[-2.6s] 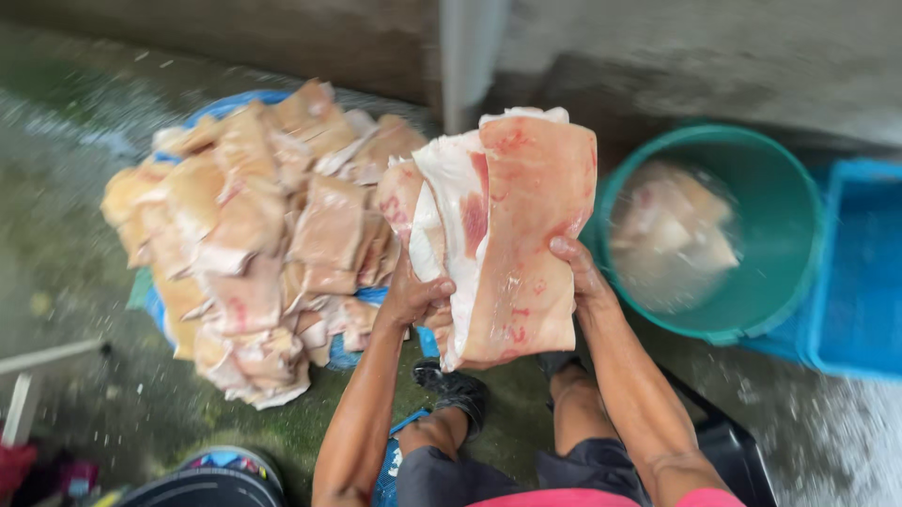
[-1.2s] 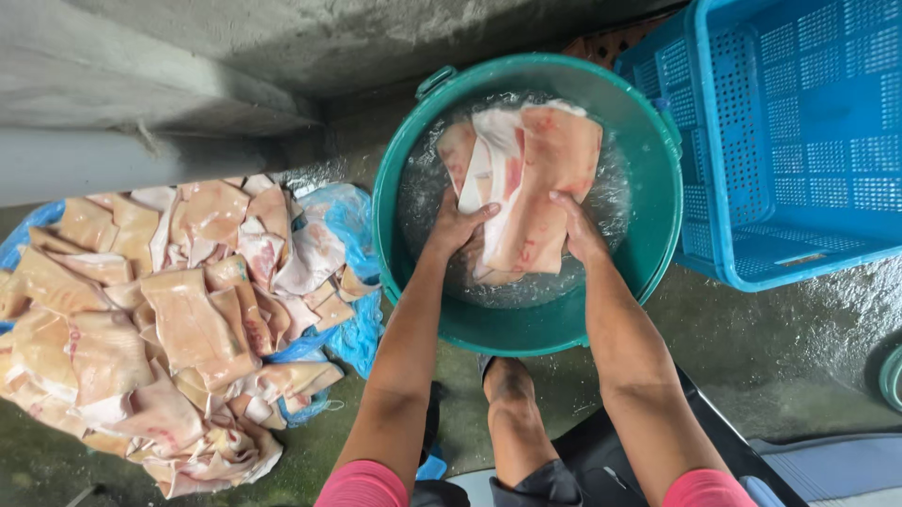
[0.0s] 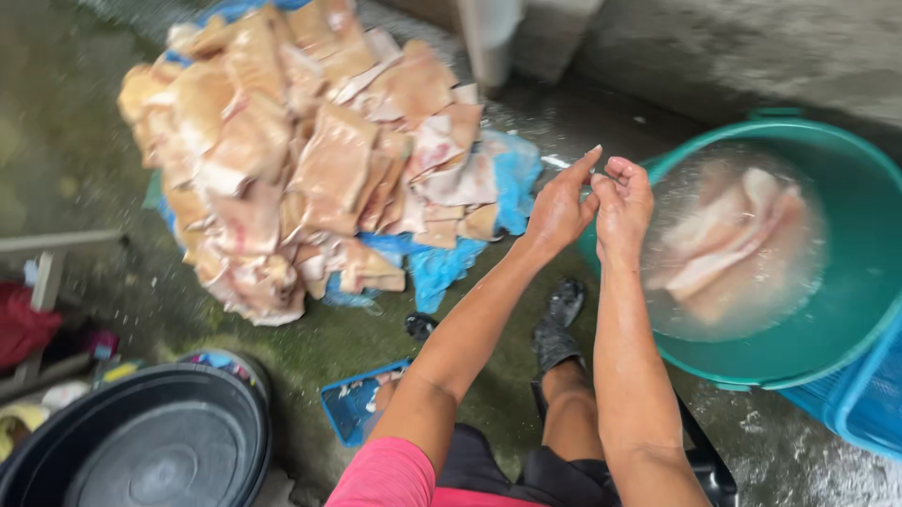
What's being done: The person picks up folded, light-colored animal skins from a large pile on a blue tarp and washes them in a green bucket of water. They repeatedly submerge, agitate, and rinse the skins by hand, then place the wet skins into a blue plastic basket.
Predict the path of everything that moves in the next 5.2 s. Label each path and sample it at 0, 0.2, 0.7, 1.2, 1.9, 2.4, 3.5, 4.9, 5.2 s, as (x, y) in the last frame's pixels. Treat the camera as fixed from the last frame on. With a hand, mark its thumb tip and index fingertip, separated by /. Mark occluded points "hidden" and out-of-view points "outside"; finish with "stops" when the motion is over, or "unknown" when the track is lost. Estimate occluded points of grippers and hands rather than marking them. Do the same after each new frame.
small tan skin with pink underside: (440, 141) (440, 141) (440, 141) (445, 124) (413, 175) (393, 175) (394, 205) (406, 219) (406, 210)
small square tan skin: hidden hidden hidden hidden hidden (398, 231) (398, 231) (385, 200) (362, 220)
left hand: (599, 192)/(596, 146) (497, 197)/(484, 158) (413, 185)/(396, 160) (432, 172)/(415, 144) (416, 189)/(394, 171) (382, 190)/(380, 174) (371, 206)/(380, 196) (373, 224)/(384, 210) (378, 213)/(382, 201)
right hand: (600, 179)/(614, 163) (507, 184)/(520, 163) (434, 165)/(443, 159) (432, 137)/(458, 123) (403, 176)/(401, 172) (444, 156)/(479, 137) (399, 178)/(397, 163) (407, 191)/(411, 177) (396, 195)/(393, 183)

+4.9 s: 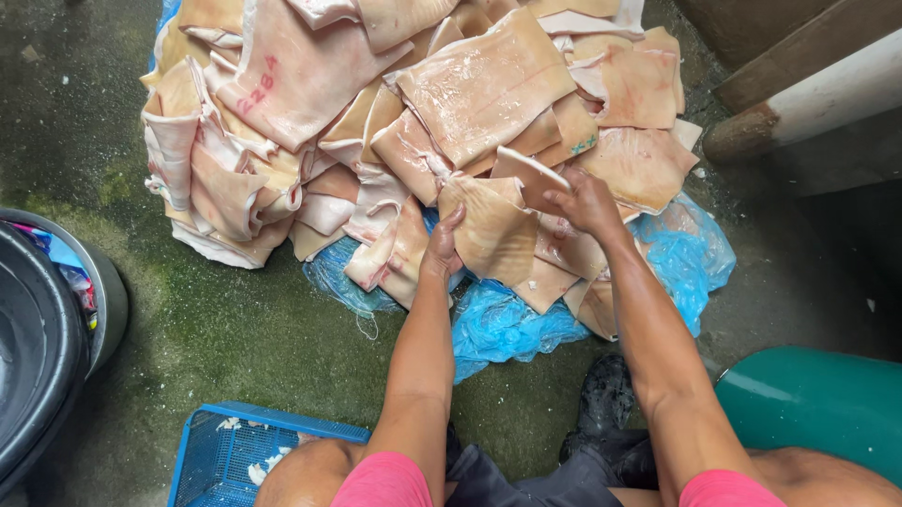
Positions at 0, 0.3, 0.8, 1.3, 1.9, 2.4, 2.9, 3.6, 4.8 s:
small square tan skin: (533, 180) (582, 162) (510, 199) (506, 225) hidden hidden hidden hidden hidden
pinkish tan skin piece: (637, 166) (637, 166) (637, 166) (628, 174) (620, 140) (515, 221) (523, 231) (500, 267) hidden
square skin with small red stamp: hidden hidden hidden hidden hidden (589, 192) (601, 193) (563, 177) (505, 211)
skin stamped 205476: (571, 251) (571, 251) (571, 251) (571, 251) (571, 251) (571, 251) hidden hidden (588, 201)
left hand: (462, 203)/(483, 198) (477, 195)/(486, 185) (469, 196)/(483, 183) (480, 217)/(490, 212) (480, 201)/(494, 191) (487, 221)/(489, 213) (492, 225)/(493, 204) (484, 214)/(497, 208) (476, 222)/(488, 216)
right hand: (544, 195)/(559, 183) (607, 177)/(614, 158) (564, 202)/(561, 207) (643, 181)/(640, 181) (660, 178)/(645, 141) (609, 204)/(622, 206) (612, 190)/(607, 179) (613, 219)/(608, 167) (577, 240)/(606, 238)

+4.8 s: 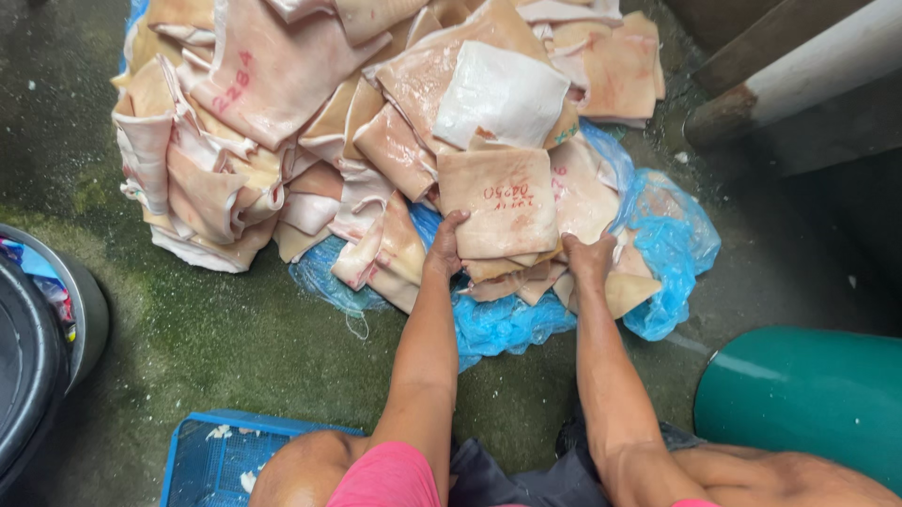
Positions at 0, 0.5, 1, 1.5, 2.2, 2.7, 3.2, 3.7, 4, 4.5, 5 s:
square skin with small red stamp: (496, 201) (496, 204) (454, 199) (456, 190) (453, 189) hidden hidden hidden hidden hidden hidden
skin stamped 205476: (581, 190) (611, 185) (509, 200) (517, 217) (515, 218) hidden hidden hidden hidden hidden hidden
skin stamped 20554: hidden hidden (594, 202) (597, 209) (611, 220) (511, 202) (509, 207) (510, 206) (504, 151) stops
rounded tan skin piece: (620, 289) (620, 289) (620, 289) (620, 289) (620, 289) (620, 289) (612, 291) (660, 233) (528, 217) (515, 225) (521, 217)
left hand: (467, 214)/(479, 208) (470, 212)/(480, 206) (426, 200)/(473, 193) (478, 212)/(469, 198) (476, 212)/(473, 201) (450, 204)/(478, 200) (463, 204)/(472, 202) (464, 201)/(476, 196) (445, 198)/(470, 196) (448, 205)/(475, 202) (455, 190)/(459, 196)
right hand: (570, 230)/(600, 227) (638, 179)/(648, 152) (543, 250)/(544, 222) (581, 235)/(593, 240) (613, 213)/(629, 185) (513, 219)/(519, 201) (575, 299)/(595, 253) (666, 230)/(690, 167) (487, 237)/(499, 178) (614, 264)/(619, 267) (627, 238)/(623, 234)

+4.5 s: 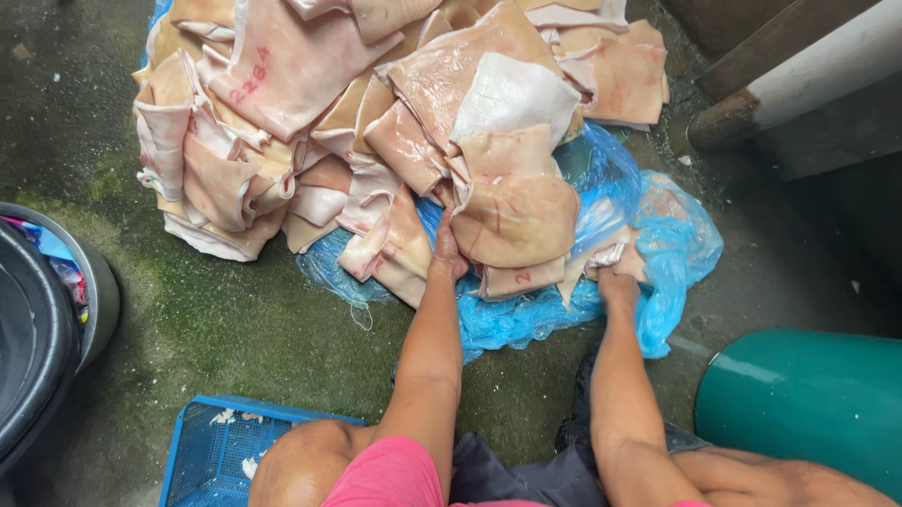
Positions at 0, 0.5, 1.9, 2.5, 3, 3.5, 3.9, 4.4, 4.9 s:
pale square skin with white underside: (514, 96) (514, 96) (514, 96) (514, 96) (514, 96) (507, 82) (508, 163) (509, 201) (509, 197)
skin stamped 20554: (507, 158) (508, 154) (515, 251) stops
rounded tan skin piece: (514, 220) (520, 213) (528, 245) hidden hidden hidden hidden hidden hidden
glossy pink skin piece: (609, 259) (612, 244) (513, 183) (515, 203) (531, 249) hidden hidden hidden hidden
pointed pink skin piece: hidden hidden hidden (642, 106) (507, 169) (511, 175) (505, 253) hidden hidden
folded cream skin piece: hidden hidden hidden (604, 219) (604, 219) (604, 219) (604, 219) (600, 240) (603, 226)
left hand: (449, 202)/(475, 199) (456, 187)/(459, 194) (484, 168)/(475, 138) (495, 245)/(512, 227) (488, 200)/(425, 179) (538, 211)/(528, 169) (435, 155)/(434, 150) (471, 191)/(469, 185) (474, 196)/(470, 189)
right hand: (611, 262)/(615, 266) (623, 236)/(619, 232) (573, 194)/(581, 176) (650, 165)/(643, 144) (556, 124)/(574, 92) (535, 100)/(550, 88) (524, 225)/(514, 204) (594, 237)/(605, 244) (587, 224)/(608, 213)

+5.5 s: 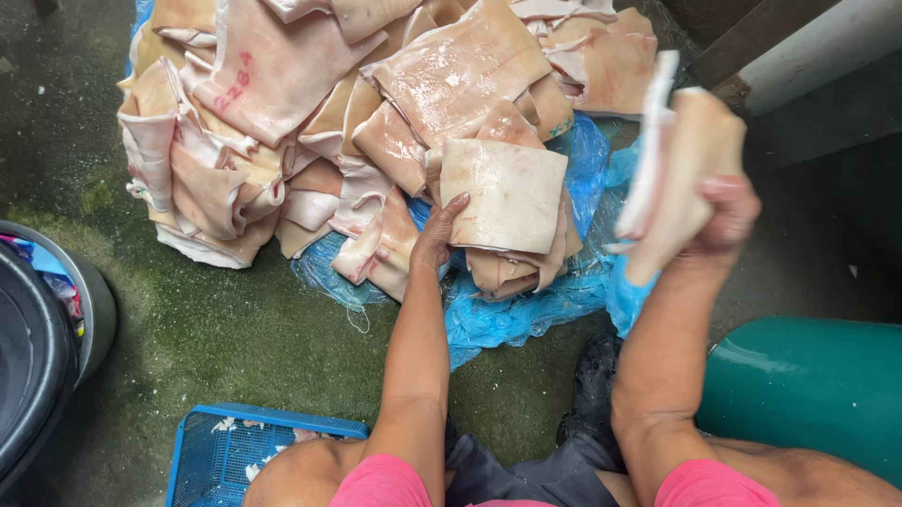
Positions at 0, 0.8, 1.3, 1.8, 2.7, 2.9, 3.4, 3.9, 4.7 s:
pale square skin with white underside: (503, 194) (469, 185) (470, 183) (473, 169) (454, 147) (479, 116) outside outside outside
folded cream skin piece: (679, 176) (525, 204) (525, 200) (532, 197) (516, 185) (546, 176) outside outside outside
left hand: (465, 196)/(464, 195) (495, 207)/(452, 194) (493, 205)/(450, 176) (499, 208)/(463, 159) (477, 197)/(468, 161) (501, 181)/(495, 136) outside outside outside
right hand: (705, 187)/(683, 128) (558, 196)/(559, 183) (559, 197)/(542, 197) (572, 208)/(567, 171) (558, 210)/(518, 194) (588, 196)/(541, 173) outside outside outside

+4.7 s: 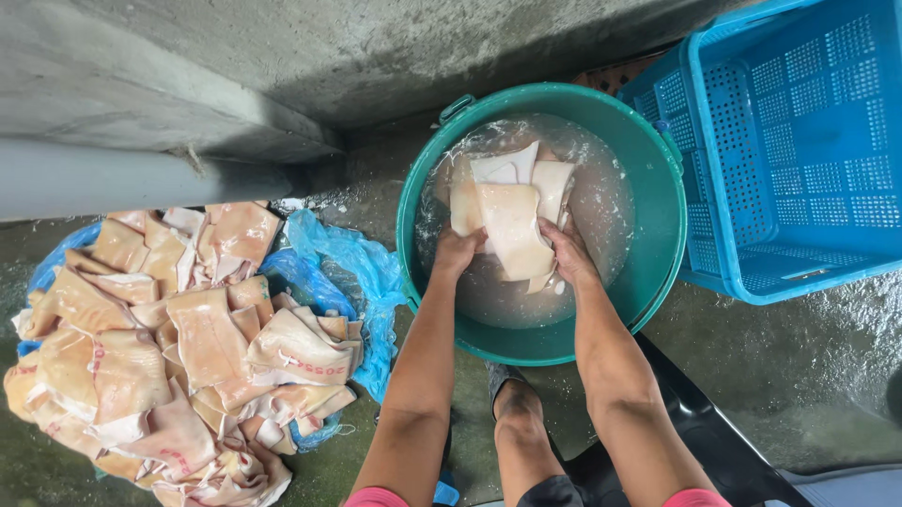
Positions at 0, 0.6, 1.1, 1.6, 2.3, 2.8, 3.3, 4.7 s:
skin stamped 20554: (299, 352) (299, 352) (299, 352) (299, 352) (322, 357) (339, 350) (332, 349) (353, 286)
folded cream skin piece: (514, 218) (505, 211) (529, 199) stops
left hand: (487, 231)/(470, 214) (480, 239)/(473, 213) (368, 272)/(327, 232) (178, 426)/(113, 425) (281, 393)/(276, 404) (305, 389)/(290, 403) (302, 399)/(302, 389) (270, 394)/(246, 329)
right hand: (541, 224)/(552, 206) (535, 217)/(546, 199) (366, 245)/(381, 205) (171, 409)/(166, 368) (288, 362)/(290, 319) (306, 356)/(310, 336) (317, 346)/(326, 336) (373, 316)/(356, 283)

